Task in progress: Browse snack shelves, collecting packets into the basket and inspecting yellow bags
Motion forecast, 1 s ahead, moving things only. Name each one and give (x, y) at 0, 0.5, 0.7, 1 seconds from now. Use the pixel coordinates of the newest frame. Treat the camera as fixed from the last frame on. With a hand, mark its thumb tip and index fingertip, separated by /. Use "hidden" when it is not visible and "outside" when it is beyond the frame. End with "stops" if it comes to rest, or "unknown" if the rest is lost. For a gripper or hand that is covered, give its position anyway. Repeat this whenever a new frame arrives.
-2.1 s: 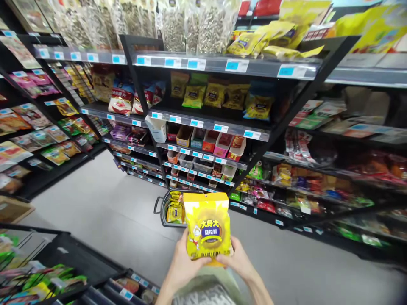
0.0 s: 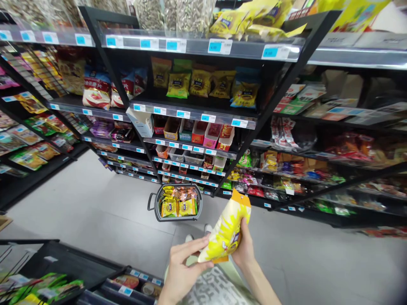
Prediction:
left hand: (214, 263)/(209, 241) (211, 261)/(212, 250) (210, 260)/(212, 250) (208, 257)/(209, 241)

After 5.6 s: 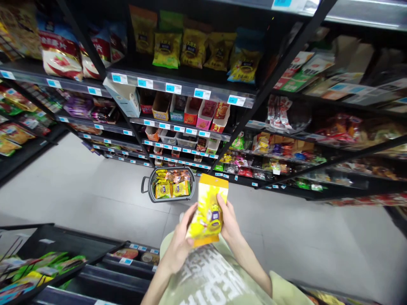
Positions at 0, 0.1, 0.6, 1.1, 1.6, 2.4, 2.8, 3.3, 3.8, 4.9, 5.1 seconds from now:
yellow sunflower seed bag: (208, 212) (204, 209) (200, 222) (202, 224) (201, 224) (201, 224) (201, 223) (201, 223) (200, 225) (202, 209) (197, 208)
left hand: (194, 236)/(198, 205) (193, 219)/(192, 203) (193, 218)/(193, 211) (185, 208)/(193, 209) (184, 208)/(194, 209) (184, 207)/(194, 209) (184, 206)/(194, 208) (185, 206)/(194, 208) (182, 205)/(192, 205) (182, 225)/(192, 201) (181, 220)/(196, 202)
right hand: (217, 196)/(213, 194) (212, 198)/(211, 194) (207, 204)/(205, 201) (212, 198)/(206, 201) (213, 197)/(206, 201) (212, 196)/(206, 200) (212, 196)/(206, 200) (213, 197)/(206, 201) (209, 207)/(206, 207) (211, 199)/(206, 193) (209, 201)/(203, 193)

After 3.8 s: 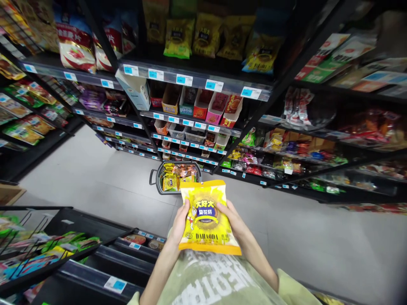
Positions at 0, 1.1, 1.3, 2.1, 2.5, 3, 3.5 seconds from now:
yellow sunflower seed bag: (207, 218) (209, 202) (204, 201) (206, 197) (210, 200) stops
left hand: (190, 197)/(199, 198) (189, 216)/(200, 194) (188, 211)/(203, 196) (200, 212)/(200, 196) (187, 201)/(187, 189) stops
right hand: (217, 201)/(214, 201) (219, 193)/(214, 187) (216, 194)/(210, 187) (224, 191)/(217, 188) (228, 190)/(221, 193) stops

